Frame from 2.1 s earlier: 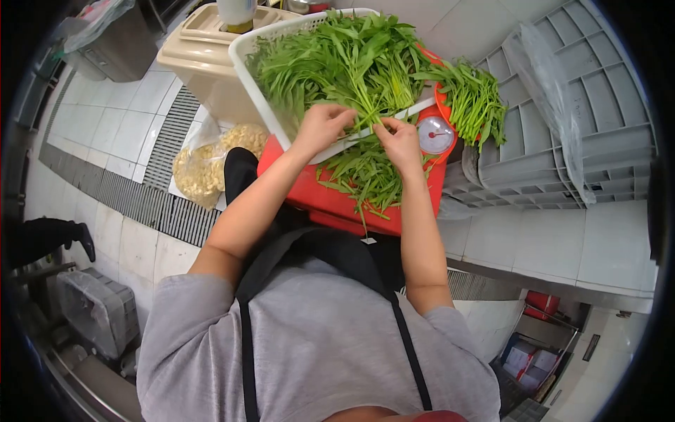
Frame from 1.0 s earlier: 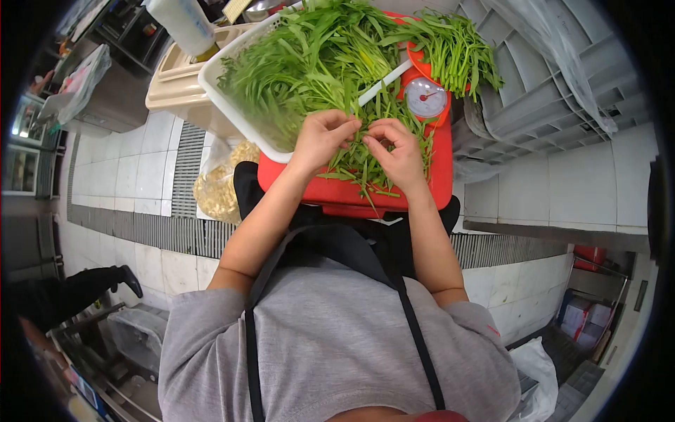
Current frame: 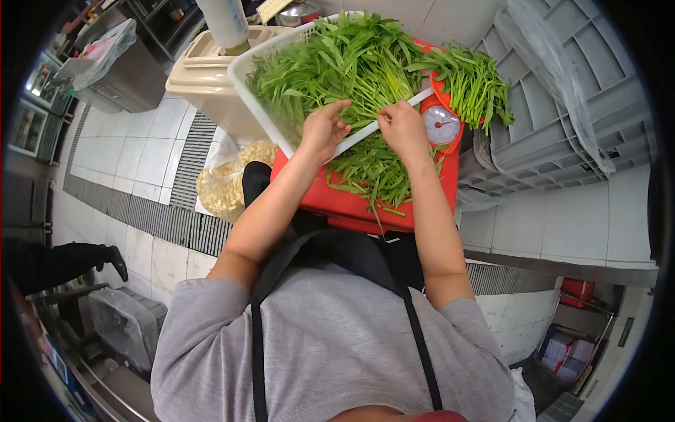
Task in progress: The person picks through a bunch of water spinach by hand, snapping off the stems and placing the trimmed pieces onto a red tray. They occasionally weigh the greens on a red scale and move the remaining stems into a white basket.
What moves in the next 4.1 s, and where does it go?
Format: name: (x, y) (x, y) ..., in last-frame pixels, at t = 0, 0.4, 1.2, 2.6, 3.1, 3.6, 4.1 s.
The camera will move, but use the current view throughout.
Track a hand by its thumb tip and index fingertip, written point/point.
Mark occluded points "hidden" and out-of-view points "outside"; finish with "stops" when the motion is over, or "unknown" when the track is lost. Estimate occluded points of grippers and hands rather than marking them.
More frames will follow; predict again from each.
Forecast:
bunch of water spinach: (316, 97) (319, 107) (321, 108) (332, 84) (319, 92) (275, 100) (281, 92)
left hand: (337, 101)/(348, 103) (356, 114)/(359, 126) (356, 116)/(349, 123) (359, 91)/(366, 97) (357, 100)/(358, 104) (299, 90)/(308, 88) (297, 93)/(308, 108)
right hand: (384, 116)/(386, 112) (380, 128)/(382, 125) (380, 148)/(384, 145) (395, 148)/(400, 140) (369, 128)/(374, 114) (393, 145)/(394, 137) (376, 98)/(381, 100)

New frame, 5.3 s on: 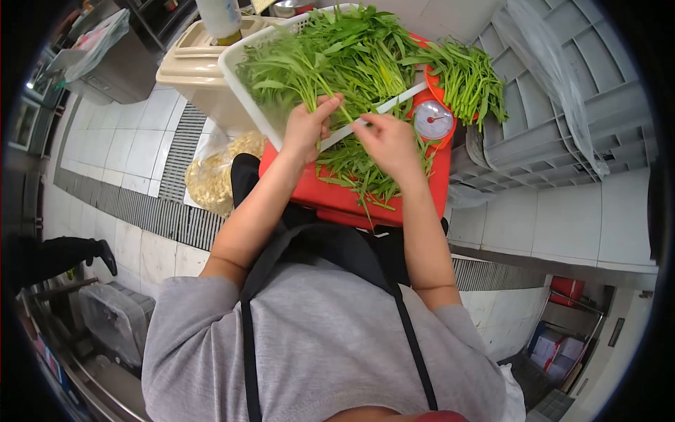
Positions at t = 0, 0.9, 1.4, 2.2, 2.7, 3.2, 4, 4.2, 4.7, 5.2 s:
bunch of water spinach: (298, 82) (219, 99) (284, 65) (265, 69) (247, 89) (221, 96) (219, 94) (237, 86) (311, 24) (298, 19)
left hand: (334, 100)/(338, 99) (258, 89)/(270, 97) (326, 77)/(328, 80) (307, 73)/(310, 71) (268, 81)/(275, 78) (246, 83)/(260, 90) (257, 86)/(266, 84) (271, 87)/(283, 86) (351, 56)/(348, 54) (346, 42)/(341, 40)
right hand: (361, 126)/(364, 119) (359, 85)/(360, 84) (370, 115)/(366, 109) (401, 140)/(406, 134) (364, 130)/(364, 126) (333, 99)/(338, 94) (355, 84)/(360, 85) (341, 84)/(351, 86) (365, 46)/(372, 32) (363, 46)/(357, 42)

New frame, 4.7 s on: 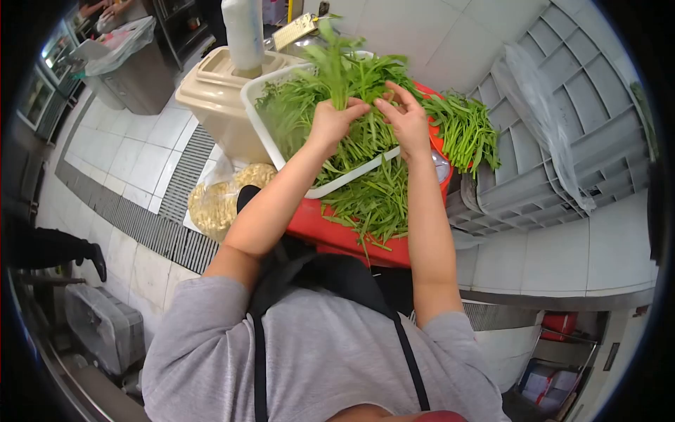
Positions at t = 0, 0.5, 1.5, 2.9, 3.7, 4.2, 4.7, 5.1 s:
bunch of water spinach: (334, 74) (325, 68) (351, 110) (355, 126) (368, 115) (363, 120) (334, 127) (238, 103)
left hand: (366, 107)/(363, 105) (365, 95)/(359, 92) (379, 131)/(378, 127) (383, 156)/(377, 159) (392, 161)/(382, 157) (391, 160)/(382, 154) (379, 147)/(372, 145) (275, 109)/(277, 101)
right hand: (380, 99)/(386, 87) (379, 100)/(373, 95) (386, 160)/(386, 158) (384, 179)/(384, 175) (395, 172)/(392, 172) (394, 181)/(395, 177) (401, 174)/(404, 174) (402, 177)/(404, 173)

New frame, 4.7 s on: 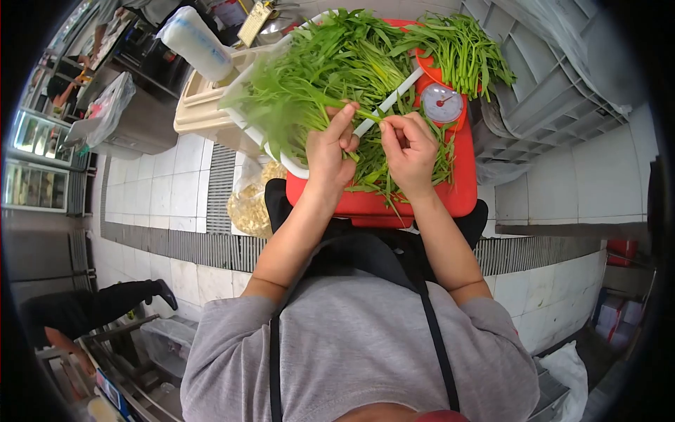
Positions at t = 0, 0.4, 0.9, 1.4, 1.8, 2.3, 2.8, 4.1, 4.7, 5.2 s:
bunch of water spinach: (290, 105) (203, 123) (222, 131) (296, 92) (304, 95) (296, 105) (253, 105) (313, 126) (340, 119) (357, 112)
left hand: (347, 106)/(340, 107) (238, 112)/(238, 104) (249, 115)/(254, 113) (327, 100)/(338, 99) (344, 110)/(349, 107) (332, 110)/(337, 109) (274, 99)/(281, 94) (298, 110)/(309, 108) (253, 112)/(271, 101) (326, 133)/(327, 137)
right hand: (384, 126)/(387, 124) (402, 124)/(404, 120) (375, 90)/(378, 105) (397, 115)/(384, 123) (359, 150)/(360, 152) (360, 154)/(361, 150) (427, 140)/(430, 131) (346, 172)/(345, 183) (374, 161)/(372, 173) (380, 151)/(376, 163)

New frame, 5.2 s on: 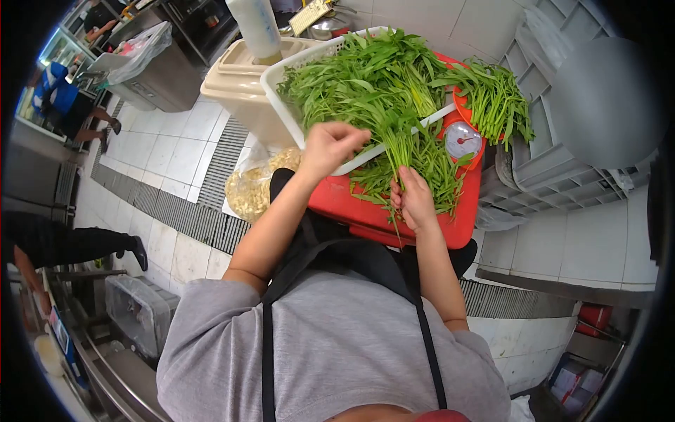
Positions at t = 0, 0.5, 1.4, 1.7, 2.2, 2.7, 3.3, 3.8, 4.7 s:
bunch of water spinach: (392, 127) (398, 129) (532, 64) (501, 88) (493, 94) stops
water spinach stalk: hidden hidden hidden hidden hidden hidden (341, 102) (378, 87) (421, 75)
left hand: (364, 135)/(362, 140) (387, 154)/(387, 152) (287, 100)/(291, 112) (289, 107)/(292, 116) (291, 111)/(294, 120) (321, 109)/(326, 105) (318, 117)/(317, 111) (342, 117)/(343, 114) (396, 113)/(399, 118)
right hand: (404, 167)/(398, 177) (397, 168)/(391, 177) (521, 105)/(514, 117) (500, 104)/(496, 113) (504, 108)/(501, 116) (431, 128)/(430, 122) (342, 122)/(347, 117) (390, 84)/(385, 81) (450, 99)/(450, 98)

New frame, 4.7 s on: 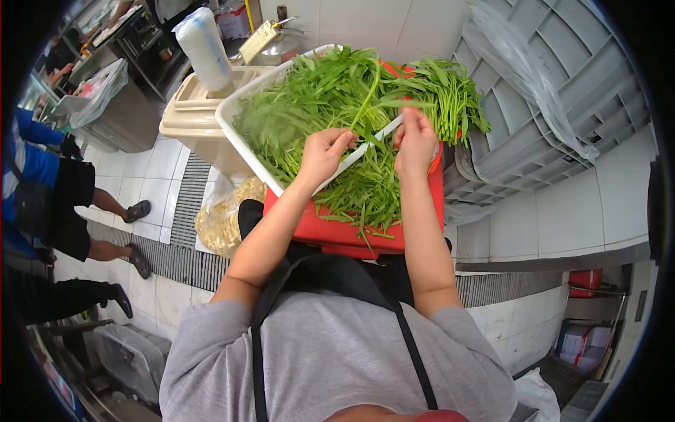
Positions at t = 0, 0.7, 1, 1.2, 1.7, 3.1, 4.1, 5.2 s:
water spinach stalk: (369, 93) (369, 120) (521, 53) (461, 84) (459, 90) hidden hidden hidden
left hand: (350, 133)/(353, 137) (333, 131)/(344, 131) (386, 156)/(388, 142) (399, 184)/(402, 165) (374, 177)/(379, 166) (455, 85)/(457, 92) (395, 87)/(393, 98) (284, 157)/(286, 155)
right hand: (401, 111)/(401, 109) (384, 131)/(381, 127) (495, 91)/(490, 89) (462, 108)/(463, 113) (423, 136)/(423, 135) (462, 90)/(460, 89) (396, 189)/(397, 183) (314, 130)/(320, 134)

